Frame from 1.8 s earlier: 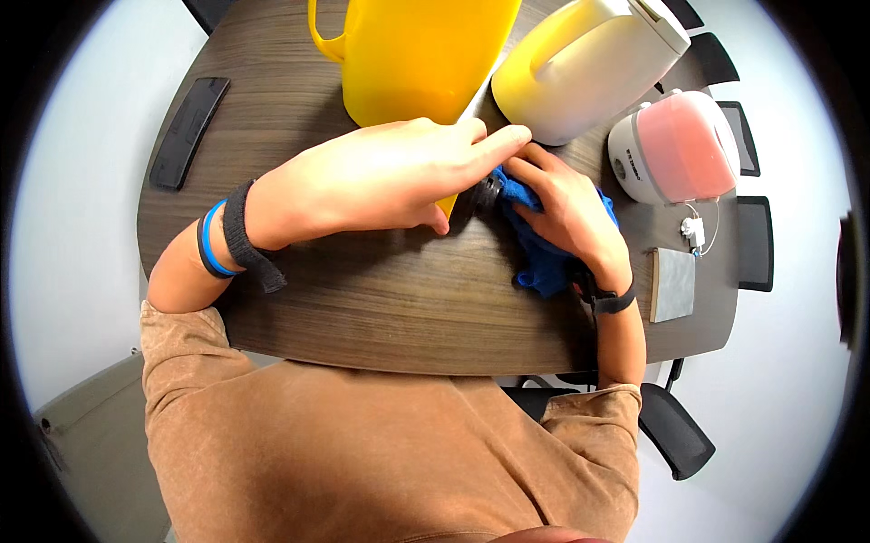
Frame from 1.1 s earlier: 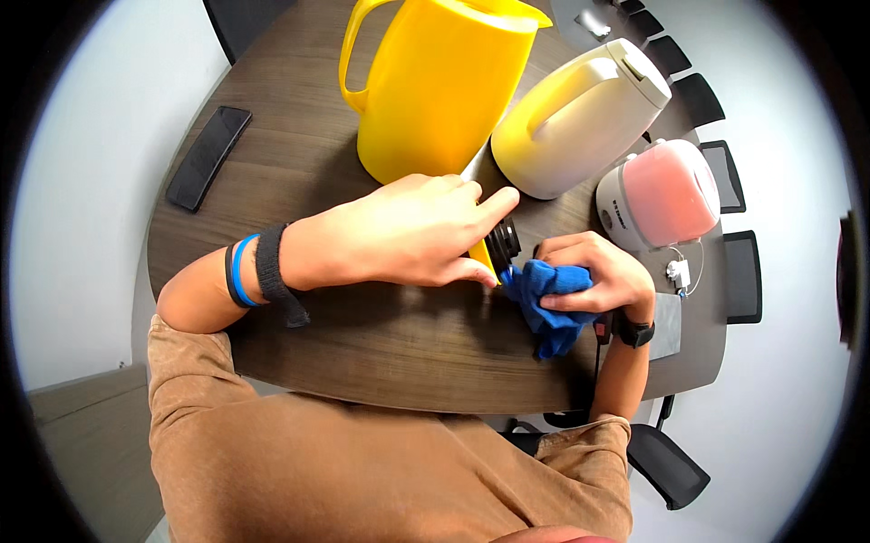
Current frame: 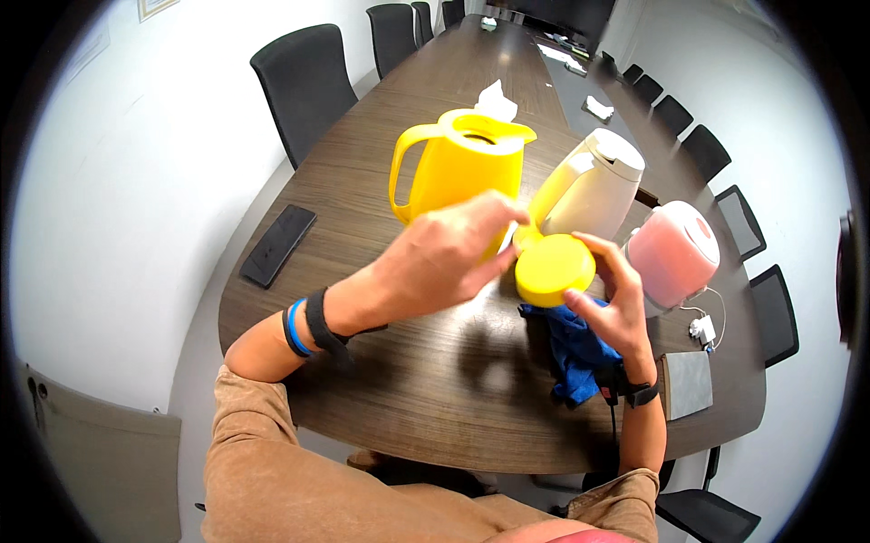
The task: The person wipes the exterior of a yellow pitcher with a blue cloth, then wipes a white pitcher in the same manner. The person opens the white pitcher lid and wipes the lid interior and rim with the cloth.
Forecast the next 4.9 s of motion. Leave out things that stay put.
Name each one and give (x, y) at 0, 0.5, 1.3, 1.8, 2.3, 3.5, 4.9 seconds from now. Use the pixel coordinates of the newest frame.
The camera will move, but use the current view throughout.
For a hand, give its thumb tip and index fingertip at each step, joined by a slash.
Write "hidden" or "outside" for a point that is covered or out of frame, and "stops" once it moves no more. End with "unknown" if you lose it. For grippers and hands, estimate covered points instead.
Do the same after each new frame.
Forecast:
yellow pitcher: (465, 174) (462, 205) (472, 229) stops
yellow pitcher lid with black stopper: (555, 269) (538, 126) (503, 136) (506, 139) (505, 139) (505, 140) (499, 144)
left hand: (503, 256)/(515, 225) (408, 165)/(428, 122) (413, 186)/(440, 137) (414, 186)/(441, 141) (419, 185)/(436, 130) (423, 188)/(418, 185) (422, 187)/(416, 187)
right hand: (561, 294)/(576, 236) (540, 156)/(575, 106) (518, 157)/(510, 108) (486, 135)/(486, 109) (513, 150)/(489, 102) (496, 128)/(487, 110) (536, 153)/(499, 105)

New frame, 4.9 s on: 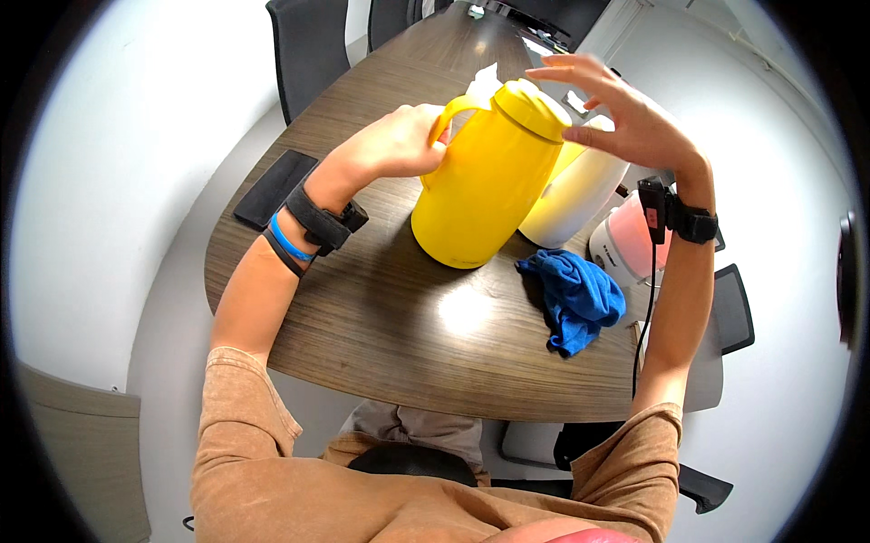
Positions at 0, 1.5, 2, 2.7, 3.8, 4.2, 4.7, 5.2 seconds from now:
yellow pitcher: (484, 187) (483, 188) (481, 186) (481, 185) (509, 203) (497, 195) (493, 162) (484, 164)
yellow pitcher lid with black stopper: (533, 109) (533, 111) (528, 107) (529, 105) (547, 129) (539, 112) (523, 94) (514, 95)
blue cloth: (575, 296) (575, 296) (575, 296) (575, 296) (563, 263) (598, 182) (505, 215) (524, 203)
left hand: (443, 140)/(435, 140) (446, 141)/(437, 140) (443, 141)/(434, 138) (434, 133)/(426, 136) (441, 217)/(484, 124) (456, 218)/(513, 99) (454, 198)/(506, 89) (446, 159)/(495, 83)
right hand: (563, 121)/(540, 77) (561, 143)/(544, 101) (532, 121)/(524, 93) (523, 120)/(525, 94) (569, 256)/(586, 210) (564, 192)/(603, 131) (486, 254)/(522, 171) (511, 225)/(525, 169)

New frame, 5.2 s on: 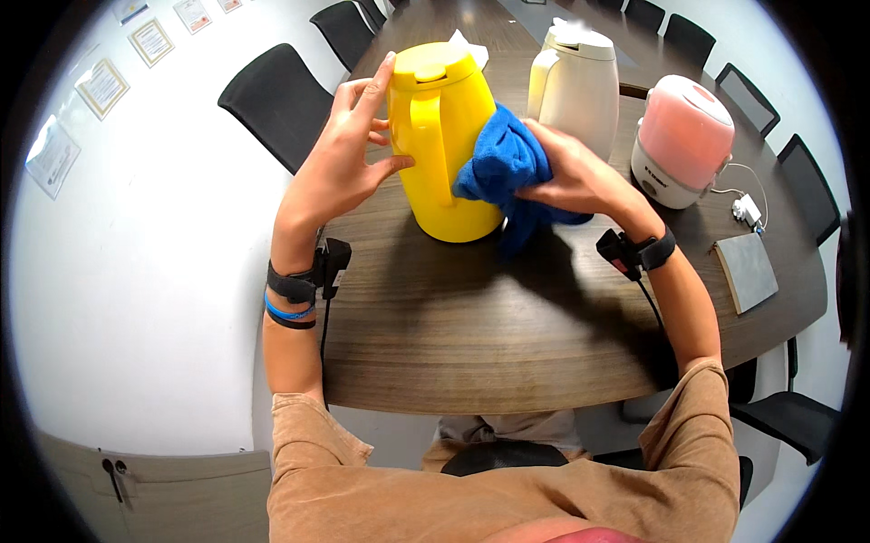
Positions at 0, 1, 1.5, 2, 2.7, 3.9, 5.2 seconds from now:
yellow pitcher: (446, 147) (440, 149) (440, 172) (439, 172) (455, 179) (449, 205) (473, 184)
yellow pitcher lid with black stopper: (432, 64) (435, 65) (440, 69) (432, 80) (450, 77) (451, 93) (472, 83)
blue cloth: (507, 166) (493, 239) (478, 148) (518, 184) (539, 173) (521, 154) (561, 176)
left hand: (411, 161)/(402, 66) (440, 171)/(421, 77) (422, 147)/(415, 76) (426, 176)/(419, 83) (445, 169)/(422, 61) (457, 204)/(440, 81) (488, 194)/(462, 72)
right hand: (518, 192)/(504, 126) (519, 244)/(486, 180) (526, 167)/(527, 94) (535, 185)/(533, 136) (563, 168)/(560, 120) (551, 162)/(544, 131) (557, 175)/(549, 152)

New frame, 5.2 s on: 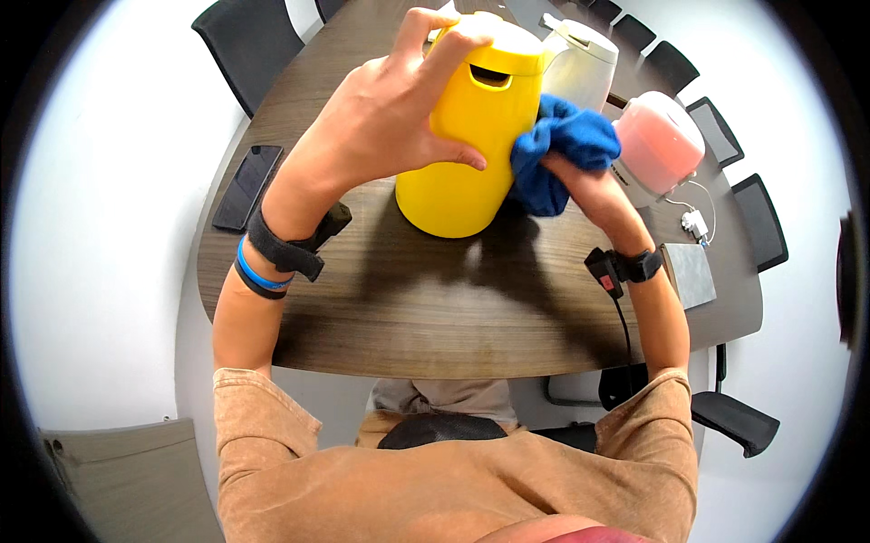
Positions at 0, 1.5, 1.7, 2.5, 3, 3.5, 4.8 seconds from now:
yellow pitcher: (472, 138) (520, 156) (497, 147) (475, 128) (482, 128) (484, 125) (473, 129)
yellow pitcher lid with black stopper: (500, 43) (550, 65) (526, 59) (507, 39) (514, 39) stops
blue cloth: (560, 149) (560, 214) (556, 197) (559, 156) (528, 210) (557, 142) (536, 183)
left hand: (479, 153)/(499, 30) (481, 141)/(548, 66) (459, 131)/(528, 53) (501, 124)/(463, 17) (425, 133)/(502, 39) (502, 162)/(541, 47) (467, 126)/(528, 30)
right hand: (537, 151)/(530, 128) (538, 224)/(536, 166) (537, 211)/(537, 151) (536, 166)/(548, 121) (505, 198)/(506, 152) (516, 165)/(513, 126) (529, 165)/(524, 129)

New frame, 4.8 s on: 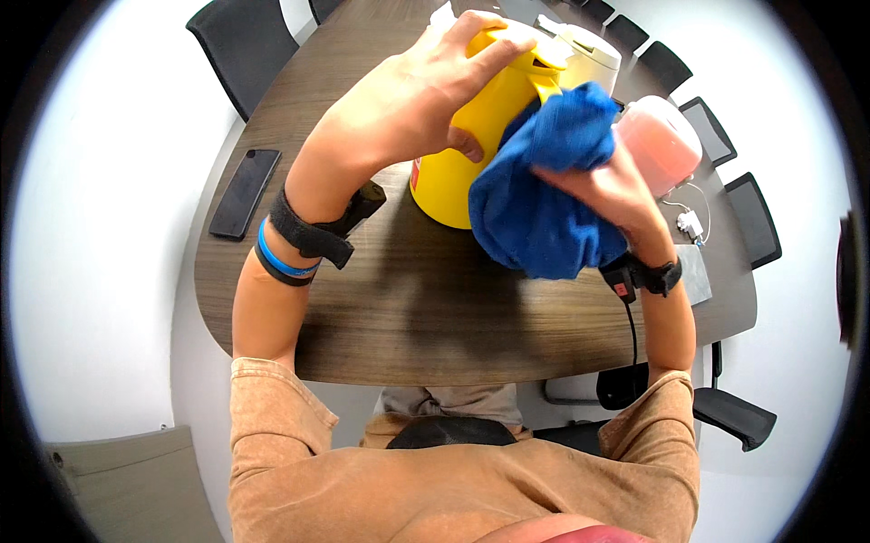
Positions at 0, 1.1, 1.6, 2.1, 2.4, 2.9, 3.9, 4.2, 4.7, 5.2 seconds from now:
yellow pitcher: (478, 136) (486, 136) (483, 136) (477, 130) (488, 134) (486, 145) (491, 143) (496, 142) stops
yellow pitcher lid with black stopper: (523, 43) (528, 44) (526, 43) (526, 44) (528, 46) (531, 49) (534, 53) (540, 55) (532, 54) (531, 56)
blue cloth: (541, 190) (530, 215) (550, 202) (522, 219) (511, 237) (547, 204) (531, 223) (536, 231) (533, 240) (529, 232)
left hand: (472, 133)/(536, 38) (465, 130)/(533, 48) (464, 130)/(529, 46) (462, 126)/(533, 46) (473, 135)/(535, 40) (474, 129)/(541, 44) (477, 135)/(538, 42) (477, 137)/(543, 41) (470, 148)/(544, 43) (468, 145)/(555, 48)
right hand: (535, 172)/(529, 136) (526, 201)/(524, 170) (560, 171)/(562, 125) (529, 170)/(521, 140) (523, 220)/(518, 183) (541, 202)/(550, 150) (533, 211)/(532, 170) (533, 215)/(520, 173) (525, 234)/(496, 183) (518, 199)/(493, 176)

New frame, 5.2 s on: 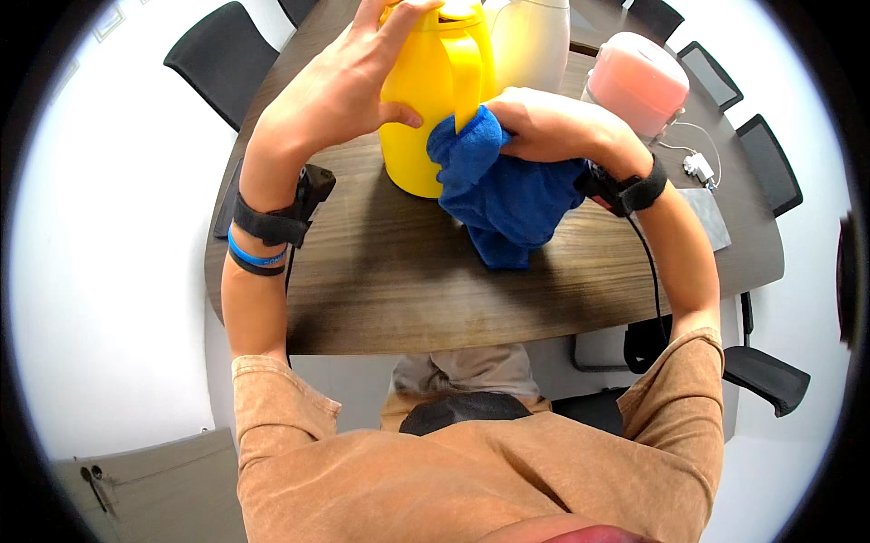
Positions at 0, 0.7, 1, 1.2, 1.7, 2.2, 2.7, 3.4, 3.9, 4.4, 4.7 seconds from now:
yellow pitcher: (438, 95) (429, 92) (393, 99) (367, 109) (374, 110) (384, 125) (388, 137) (398, 162) (383, 166) (389, 142) (414, 157)
yellow pitcher lid with black stopper: (446, 11) (427, 6) (332, 22) (276, 43) (259, 89) (285, 143) (303, 148) hidden hidden hidden hidden
blue cloth: (503, 186) (480, 184) (494, 159) (484, 182) (480, 178) (483, 184) (492, 193) (451, 102) (449, 137) (451, 139) (455, 79)
left hand: (416, 110)/outside (415, 117)/outside (351, 129)/(325, 25) (305, 121)/(267, 51) (302, 145)/(261, 88) (317, 186)/(290, 109) (343, 195)/(335, 98) (400, 184)/(383, 85) (409, 166)/(398, 90) (406, 152)/(388, 82) (408, 183)/(400, 77)
right hand: (485, 154)/(456, 136) (482, 149)/(465, 121) (511, 113)/(502, 89) (484, 149)/(469, 130) (479, 147)/(478, 110) (480, 168)/(474, 122) (516, 223)/(488, 189) (460, 105)/(429, 34) (487, 167)/(440, 150) (489, 169)/(485, 158) (474, 74)/(449, 38)

